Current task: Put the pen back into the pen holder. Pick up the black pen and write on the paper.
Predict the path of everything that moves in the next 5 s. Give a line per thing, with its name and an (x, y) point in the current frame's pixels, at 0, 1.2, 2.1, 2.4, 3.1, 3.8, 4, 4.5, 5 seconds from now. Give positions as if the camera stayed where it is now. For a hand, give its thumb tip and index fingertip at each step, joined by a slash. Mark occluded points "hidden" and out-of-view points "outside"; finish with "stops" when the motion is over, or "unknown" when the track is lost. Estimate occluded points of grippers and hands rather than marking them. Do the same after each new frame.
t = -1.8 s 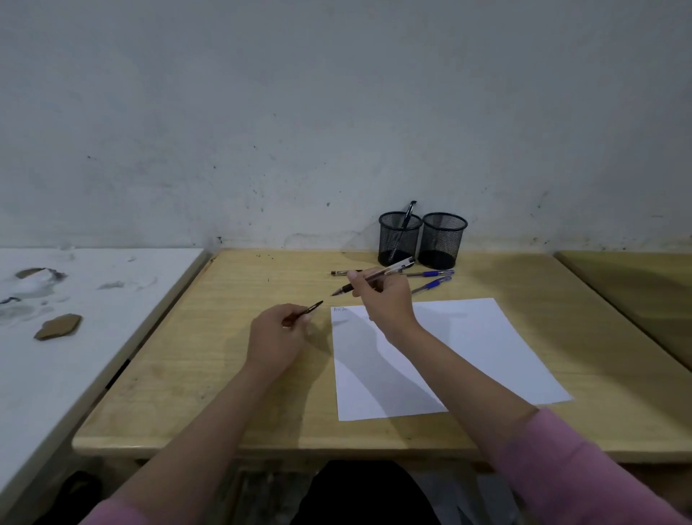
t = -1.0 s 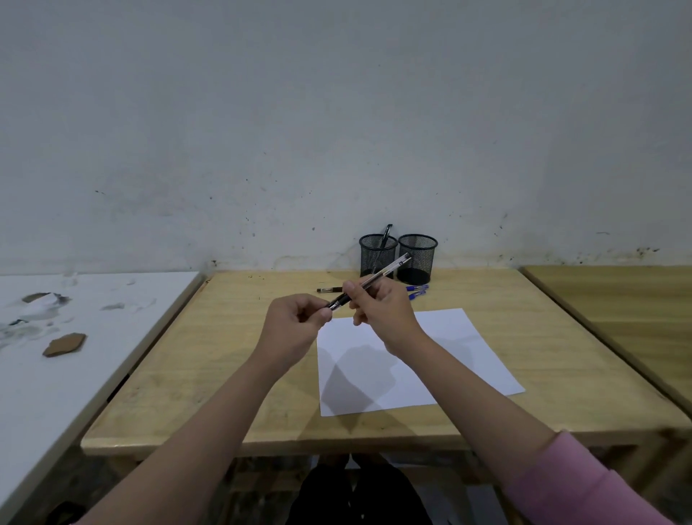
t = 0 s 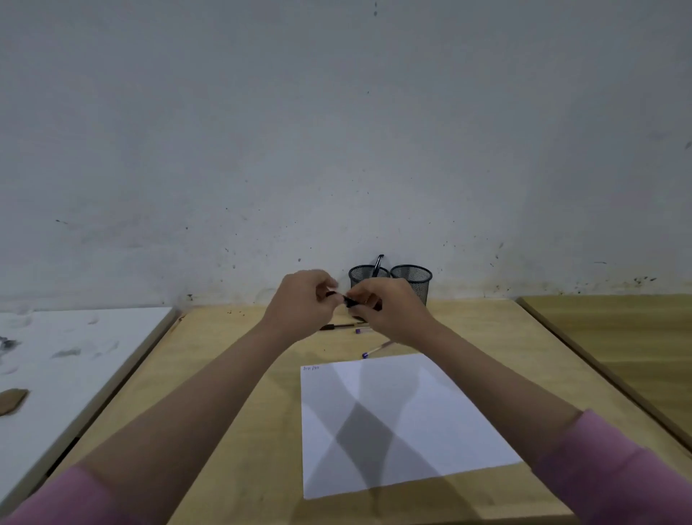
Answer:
black pen: (362, 304) (374, 283) stops
black pen: (345, 326) (345, 326) (327, 320) (325, 318) (372, 330) (389, 324) (489, 287) (395, 350) (363, 347)
black pen cap: hidden hidden hidden hidden (324, 331) (340, 325) (318, 354) (247, 398) (245, 401)
left hand: (339, 292)/(337, 286) (341, 298)/(327, 285) (287, 368)/(281, 349) (296, 367)/(278, 340) (329, 337)/(325, 332) (346, 325)/(343, 330) (312, 360)/(311, 366) (239, 401)/(239, 391) (314, 401)/(302, 370)
right hand: (351, 307)/(347, 292) (387, 269)/(388, 272) (343, 320)/(335, 317) (339, 315)/(327, 312) (367, 311)/(378, 318) (364, 290)/(365, 297) (441, 282)/(444, 279) (385, 337)/(387, 338) (346, 348)/(349, 349)

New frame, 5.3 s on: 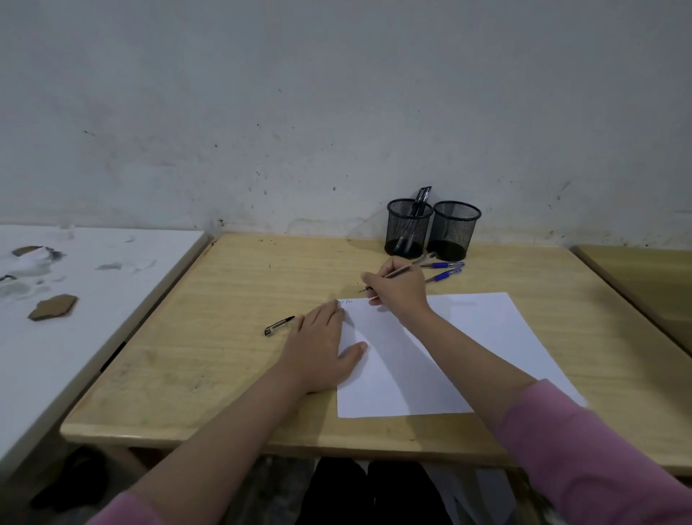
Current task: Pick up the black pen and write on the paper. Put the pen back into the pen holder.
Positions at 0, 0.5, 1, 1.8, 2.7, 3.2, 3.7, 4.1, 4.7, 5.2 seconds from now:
black pen: (396, 273) (393, 275) (394, 275) (396, 275) (384, 282) (392, 272) (408, 259) (411, 249) (410, 258) (439, 188)
black pen cap: (279, 325) (279, 325) (279, 325) (279, 325) (284, 321) (324, 298) (350, 291) (353, 272) (381, 248) hidden
left hand: (363, 342)/(343, 304) (362, 343)/(342, 300) (363, 343)/(343, 300) (362, 343)/(344, 300) (280, 324)/(279, 313) (321, 301)/(328, 296) (347, 296)/(357, 293) (350, 275)/(359, 274) (388, 248)/(385, 230) (394, 229)/(378, 208)
right hand: (365, 274)/(379, 278) (368, 285)/(377, 284) (368, 284)/(378, 285) (372, 285)/(382, 285) (366, 276)/(364, 288) (371, 273)/(363, 281) (376, 272)/(367, 279) (380, 255)/(371, 275) (404, 264)/(399, 249) (443, 173)/(464, 131)

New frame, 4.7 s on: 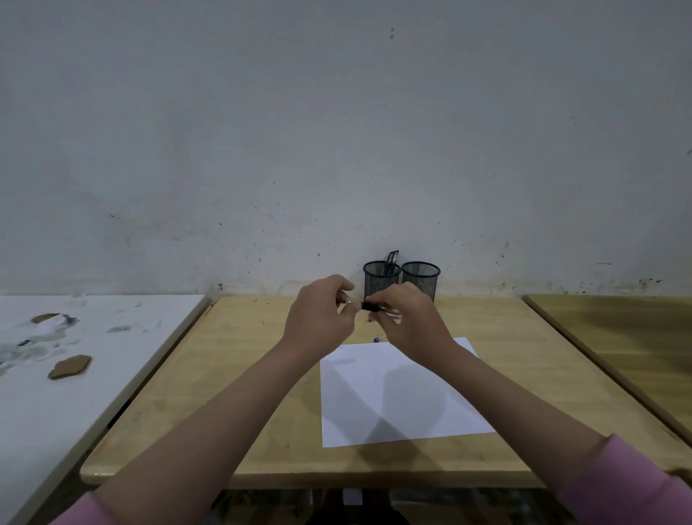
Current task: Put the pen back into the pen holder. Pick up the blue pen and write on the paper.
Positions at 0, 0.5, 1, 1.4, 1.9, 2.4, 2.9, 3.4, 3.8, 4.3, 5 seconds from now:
black pen: (377, 308) (400, 253) (392, 265) (389, 278) stops
blue pen: (379, 339) (379, 339) (379, 339) (379, 339) (379, 339) (397, 332) (393, 310) (395, 306) (400, 301) (484, 306) (409, 326)
blue pen cap: hidden hidden hidden hidden hidden hidden hidden hidden (372, 327) (293, 363) (262, 356)
left hand: (356, 301)/(354, 287) (366, 286)/(354, 270) (385, 272)/(370, 271) (385, 276)/(367, 271) (326, 355)/(302, 330) (318, 372)/(299, 345) (320, 372)/(300, 348) (371, 349)/(358, 319) (377, 329)/(377, 331) (293, 367)/(294, 366) (327, 370)/(313, 343)
right hand: (371, 313)/(367, 302) (401, 242)/(413, 212) (393, 259)/(393, 244) (404, 261)/(399, 251) (406, 311)/(397, 311) (417, 326)/(402, 319) (401, 315)/(397, 313) (383, 312)/(379, 314) (386, 307)/(385, 317) (464, 305)/(470, 313) (385, 326)/(386, 331)

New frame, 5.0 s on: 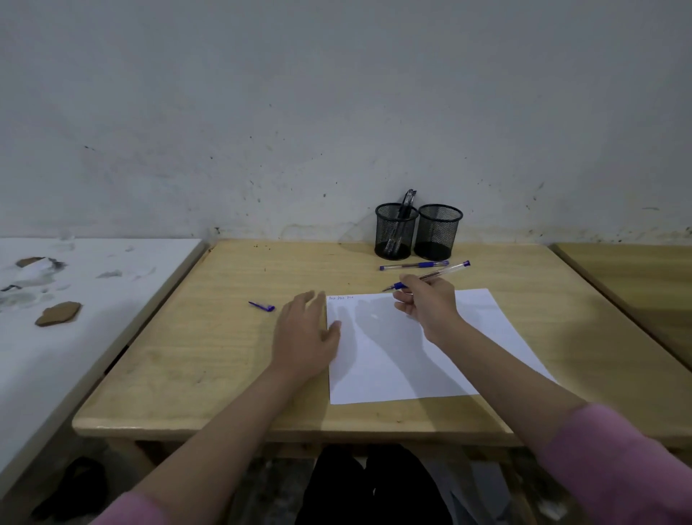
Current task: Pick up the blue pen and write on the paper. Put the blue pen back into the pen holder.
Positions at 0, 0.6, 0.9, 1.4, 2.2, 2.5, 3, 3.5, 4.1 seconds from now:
blue pen: (427, 276) (394, 274) (391, 275) (391, 275) (395, 274) (404, 273) (394, 258) (397, 289) (423, 270)
blue pen cap: (263, 306) (263, 306) (263, 306) (263, 306) (263, 306) (263, 306) (270, 307) (311, 303) (354, 288)
left hand: (335, 322)/(319, 293) (353, 327)/(334, 298) (354, 328)/(335, 297) (354, 328)/(336, 298) (355, 327)/(337, 298) (354, 326)/(336, 299) (286, 305)/(260, 300) (316, 308)/(315, 299) (353, 298)/(363, 287)
right hand: (400, 275)/(401, 281) (363, 274)/(379, 279) (369, 281)/(377, 283) (369, 284)/(378, 282) (373, 285)/(383, 283) (378, 276)/(387, 278) (366, 252)/(374, 261) (374, 280)/(376, 290) (392, 262)/(398, 277)

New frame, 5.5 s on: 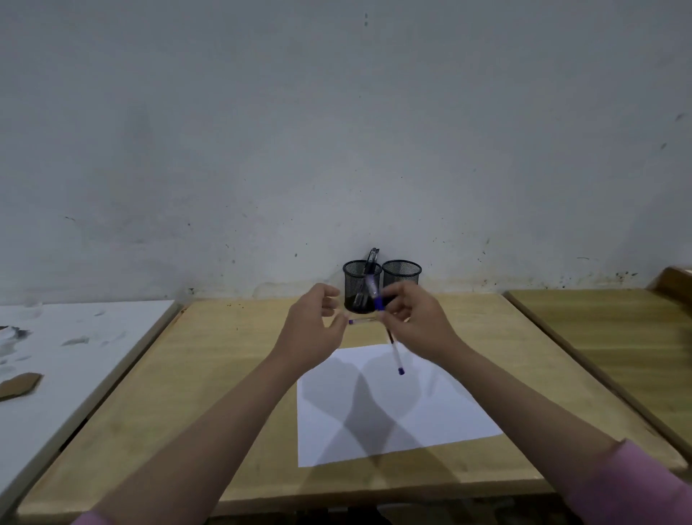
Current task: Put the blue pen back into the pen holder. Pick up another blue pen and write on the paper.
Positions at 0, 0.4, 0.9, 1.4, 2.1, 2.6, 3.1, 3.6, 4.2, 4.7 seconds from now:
blue pen: (386, 325) (420, 242) (409, 270) (402, 276) stops
blue pen: (371, 320) (371, 320) (371, 320) (371, 320) (381, 317) (366, 303) (378, 310) (433, 297) (392, 334) (385, 332)
blue pen cap: hidden hidden hidden hidden hidden hidden (343, 343) (347, 356) (248, 381) (244, 386)
left hand: (347, 310)/(341, 293) (386, 297)/(382, 271) (395, 292)/(391, 266) (373, 297)/(366, 273) (304, 375)/(294, 350) (303, 370)/(287, 343) (353, 348)/(350, 332) (344, 357)/(337, 371) (238, 382)/(238, 396) (324, 387)/(308, 358)
right hand: (377, 314)/(379, 298) (419, 235)/(432, 208) (412, 256)/(416, 249) (421, 268)/(419, 264) (402, 322)/(388, 313) (368, 316)/(372, 311) (363, 317)/(365, 318) (413, 297)/(420, 300) (375, 341)/(375, 344) (354, 334)/(359, 334)

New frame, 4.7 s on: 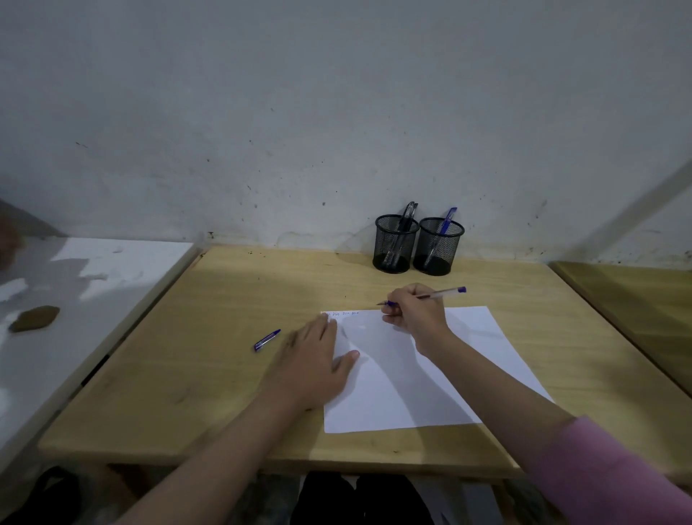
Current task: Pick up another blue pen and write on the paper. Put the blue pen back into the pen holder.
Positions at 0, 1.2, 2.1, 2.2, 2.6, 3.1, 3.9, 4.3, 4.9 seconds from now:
blue pen: (423, 297) (403, 292) (403, 292) (403, 293) (407, 290) (412, 303) (430, 308) (445, 310) (473, 322)
blue pen cap: (266, 340) (266, 340) (266, 340) (266, 340) (266, 340) (274, 333) (350, 325) (362, 324) (382, 335)
left hand: (354, 350)/(335, 317) (354, 352)/(334, 318) (355, 351)/(334, 319) (355, 351)/(334, 318) (354, 350)/(333, 322) (275, 355)/(273, 333) (337, 337)/(344, 327) (352, 333)/(356, 323) (383, 341)/(390, 330)
right hand: (387, 296)/(393, 296) (376, 302)/(386, 301) (381, 303)/(391, 301) (381, 303)/(390, 302) (370, 278)/(389, 292) (396, 288)/(386, 307) (396, 300)/(388, 307) (412, 298)/(399, 307) (426, 321)/(404, 322)

